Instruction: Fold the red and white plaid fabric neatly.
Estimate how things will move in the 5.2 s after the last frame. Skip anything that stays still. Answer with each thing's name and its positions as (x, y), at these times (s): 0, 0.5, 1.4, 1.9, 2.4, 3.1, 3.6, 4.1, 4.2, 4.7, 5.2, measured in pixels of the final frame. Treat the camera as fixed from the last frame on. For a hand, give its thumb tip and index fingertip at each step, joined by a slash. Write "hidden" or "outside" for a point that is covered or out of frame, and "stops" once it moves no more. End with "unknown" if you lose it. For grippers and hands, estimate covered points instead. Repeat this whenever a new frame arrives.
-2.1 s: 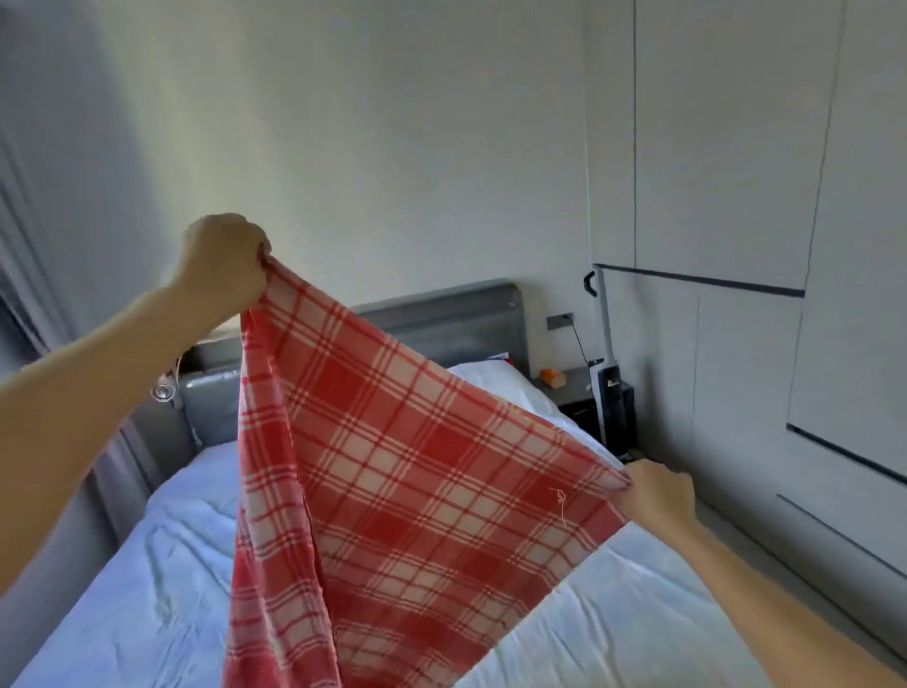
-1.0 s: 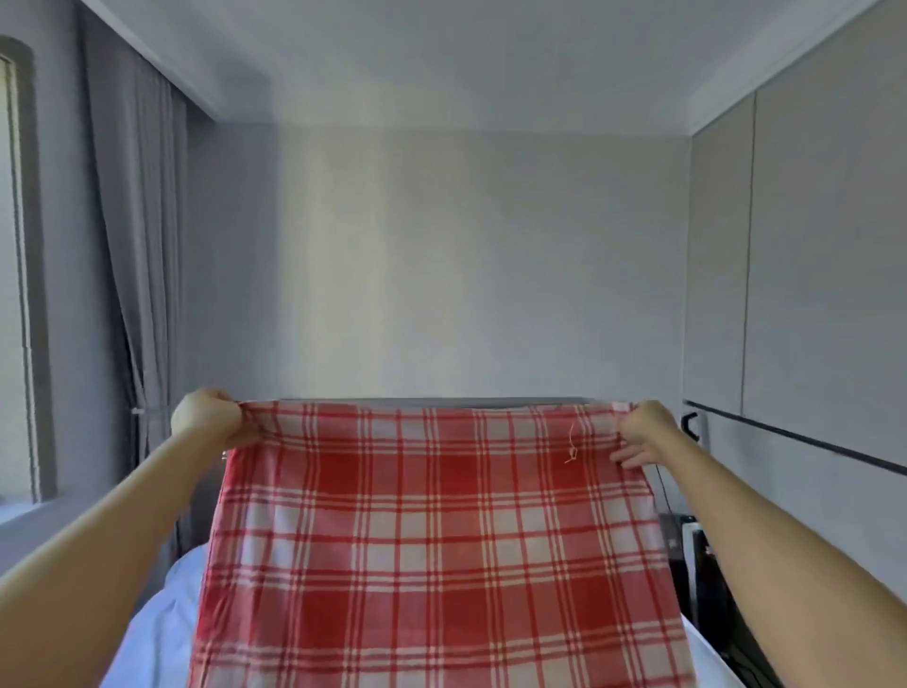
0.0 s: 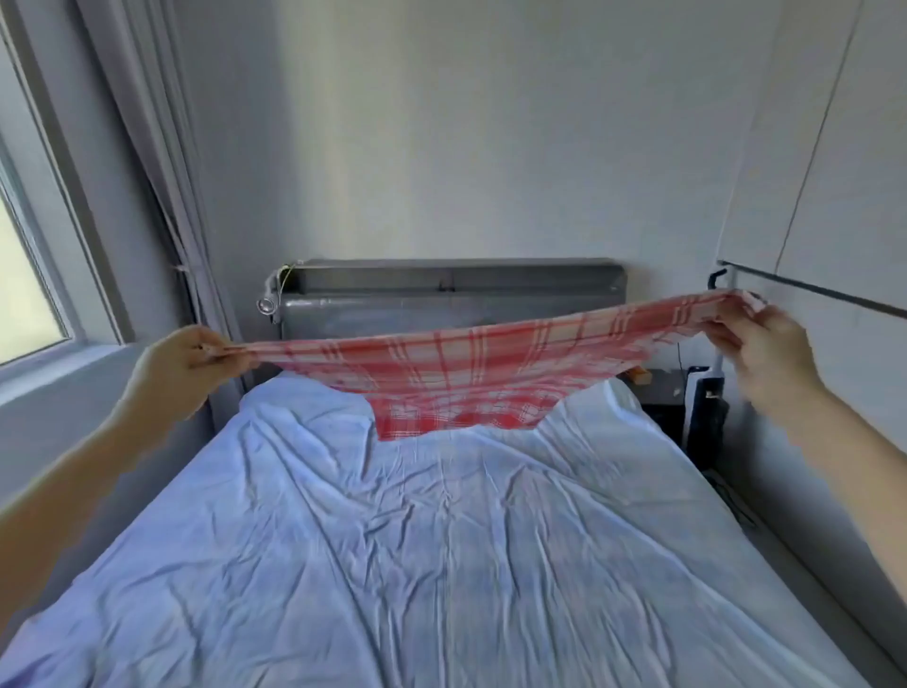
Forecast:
red and white plaid fabric: (461, 369) outside outside outside outside outside (451, 677) (458, 663) (460, 665) (467, 670) (463, 650)
left hand: (246, 359)/(234, 359) outside outside outside outside (376, 657)/(367, 666) (431, 590)/(425, 612) (415, 572)/(414, 582) (397, 561)/(399, 571) (365, 543)/(365, 546) (356, 550)/(358, 541)
right hand: (722, 299)/(710, 296) outside outside outside outside (423, 603)/(431, 575) (475, 664)/(446, 663) (475, 629)/(459, 594) (490, 623)/(470, 584) (545, 578)/(546, 581) (568, 566)/(573, 573)

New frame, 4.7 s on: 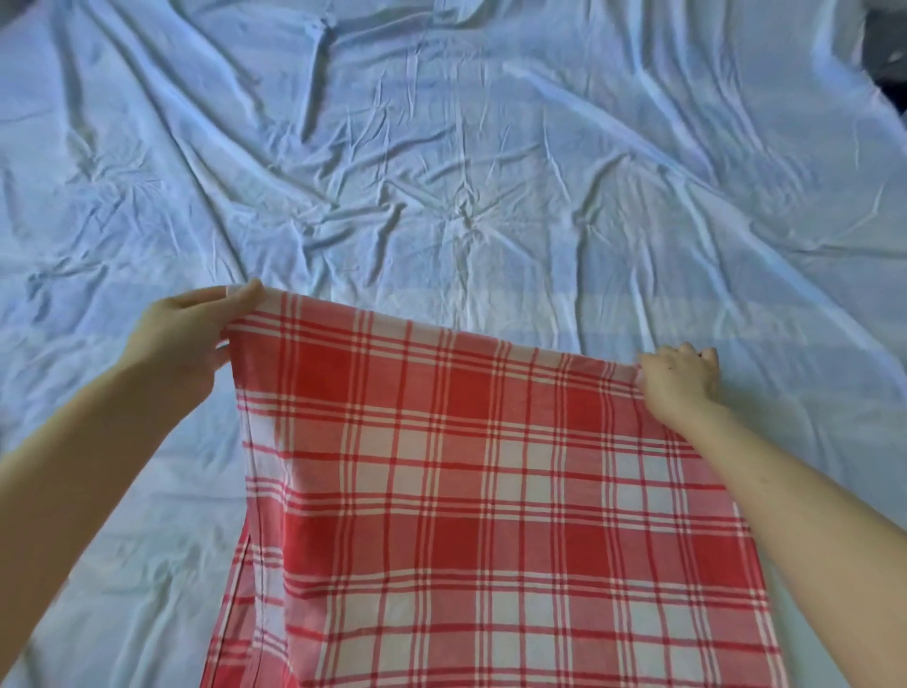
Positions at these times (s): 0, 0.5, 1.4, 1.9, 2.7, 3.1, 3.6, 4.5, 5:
red and white plaid fabric: (489, 532) (489, 514) (479, 567) (439, 587) (430, 630) (421, 622) (435, 600) (418, 595) (426, 566)
left hand: (264, 284)/(265, 291) (221, 306)/(234, 280) (305, 435)/(297, 438) (223, 590)/(220, 595) (297, 553)/(305, 578) (345, 584)/(309, 576) (263, 551)/(249, 559) (282, 548)/(287, 570) (241, 523)/(235, 562)
right hand: (648, 369)/(642, 369) (704, 356)/(709, 369) (485, 397)/(488, 396) (305, 512)/(319, 503) (349, 527)/(333, 531) (341, 491)/(341, 504) (371, 467)/(395, 492) (389, 445)/(379, 471) (305, 443)/(295, 475)

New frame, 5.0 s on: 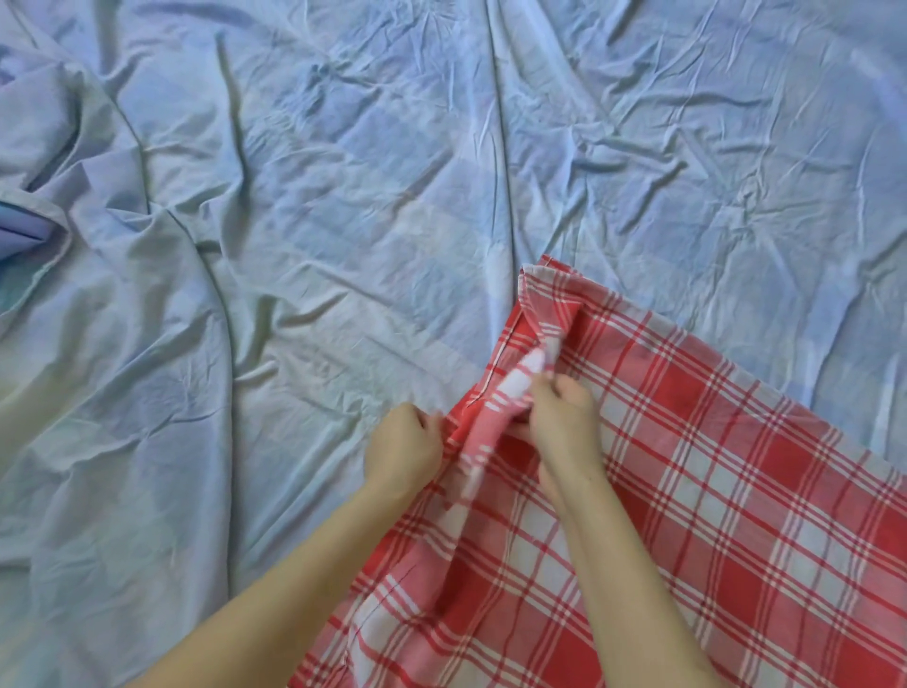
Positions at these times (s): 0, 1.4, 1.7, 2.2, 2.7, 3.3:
red and white plaid fabric: (631, 546) (634, 589) (633, 665) outside outside outside
left hand: (434, 404)/(426, 438) (448, 551)/(413, 562) (438, 649)/(404, 651) outside (353, 667)/(362, 680) (260, 614)/(261, 598)
right hand: (533, 365)/(515, 391) (533, 499)/(534, 483) (507, 684)/(511, 642) outside outside outside

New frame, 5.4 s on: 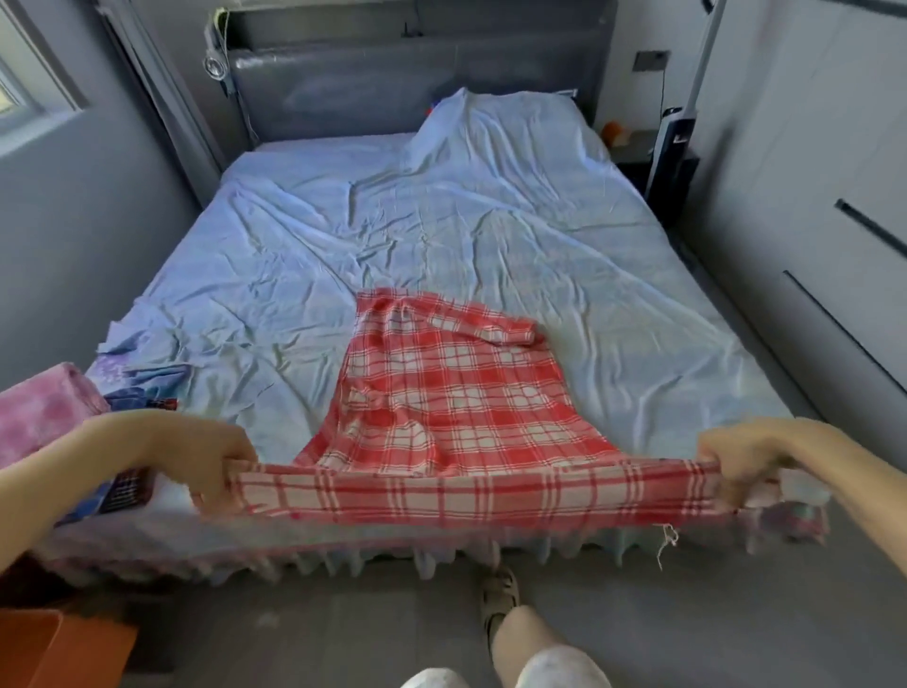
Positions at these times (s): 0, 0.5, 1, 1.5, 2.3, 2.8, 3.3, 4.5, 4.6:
red and white plaid fabric: (461, 433) (461, 370) (447, 374) (451, 366) (450, 364) (448, 387) (445, 346) (451, 342) (447, 317)
left hand: (217, 505)/(222, 503) (311, 348)/(310, 348) (358, 342)/(356, 337) (402, 338)/(405, 329) (376, 294)/(376, 294) (400, 378)/(397, 373) (366, 287)/(356, 290) (346, 382)/(352, 375) (347, 358)/(356, 352)
right hand: (735, 511)/(725, 504) (607, 359)/(609, 351) (537, 326)/(541, 329) (537, 276)/(542, 283) (535, 283)/(535, 282) (535, 365)/(539, 361) (531, 271)/(543, 272) (550, 355)/(550, 356) (532, 313)/(545, 324)

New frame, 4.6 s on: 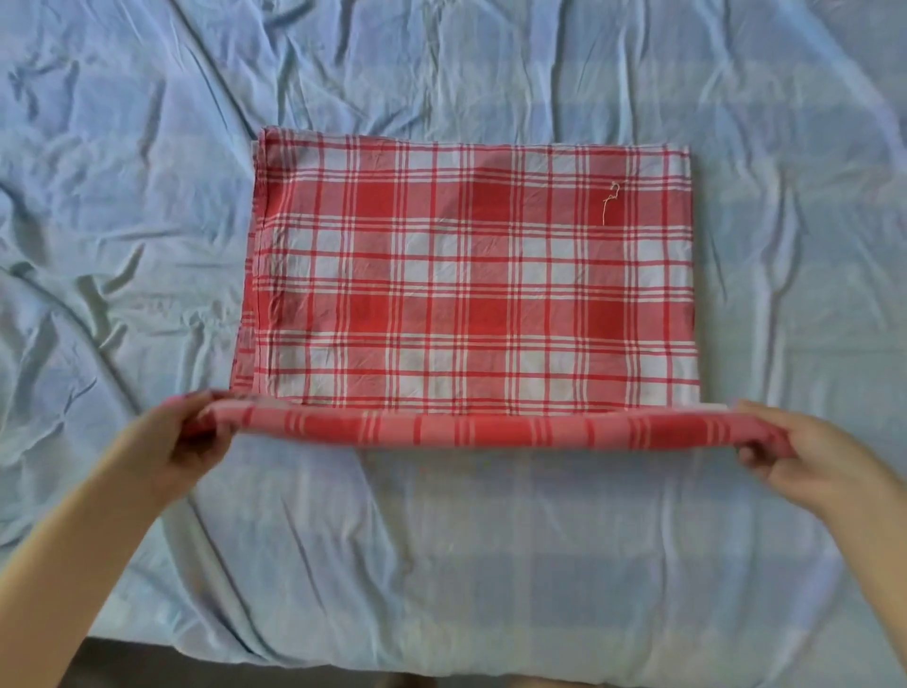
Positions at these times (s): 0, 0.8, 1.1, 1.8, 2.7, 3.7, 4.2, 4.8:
red and white plaid fabric: (471, 298) (472, 247) (463, 248) (455, 438) (384, 443) (306, 435) (307, 434) (303, 424)
left hand: (216, 401)/(232, 401) (292, 193)/(280, 189) (395, 347)/(389, 298) (244, 569)/(310, 489) (439, 387)/(417, 381) (184, 479)/(206, 495) (215, 493)/(205, 527) (330, 509)/(333, 464)
right hand: (716, 401)/(732, 416) (682, 230)/(692, 252) (651, 319)/(656, 312) (678, 534)/(695, 525) (422, 590)/(418, 491) (169, 487)/(231, 405) (304, 401)/(366, 362) (328, 350)/(346, 343)

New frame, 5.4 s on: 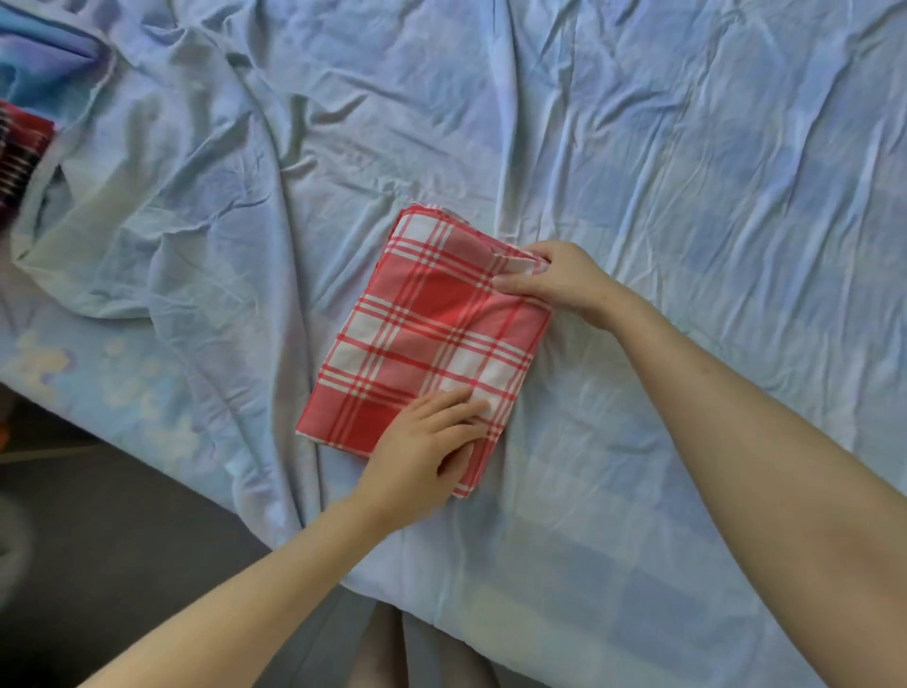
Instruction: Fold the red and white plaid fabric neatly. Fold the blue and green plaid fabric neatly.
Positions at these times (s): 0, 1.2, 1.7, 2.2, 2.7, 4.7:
red and white plaid fabric: (428, 345) (110, 223) outside outside stops
blue and green plaid fabric: (680, 128) (680, 128) (680, 128) (680, 128) outside hidden
left hand: (473, 445)/(490, 435) outside outside outside outside unknown
right hand: (488, 288)/(507, 284) (154, 209)/(180, 180) outside outside (62, 30)/(91, 29) unknown

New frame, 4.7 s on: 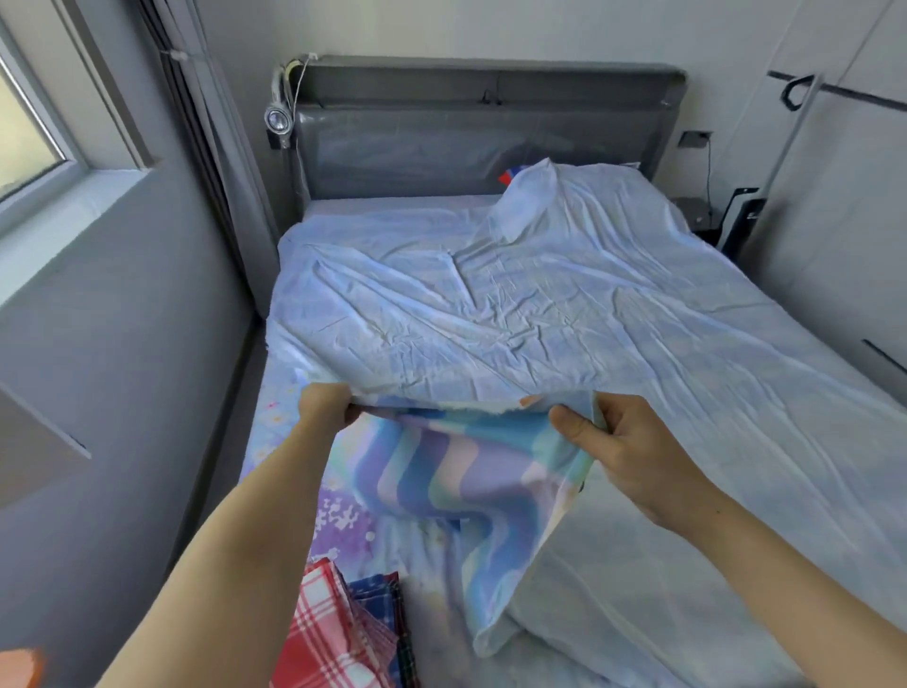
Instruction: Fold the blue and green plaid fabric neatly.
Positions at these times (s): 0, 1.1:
blue and green plaid fabric: (567, 340) outside
left hand: (351, 390)/(348, 384) outside
right hand: (551, 407)/(521, 409) outside

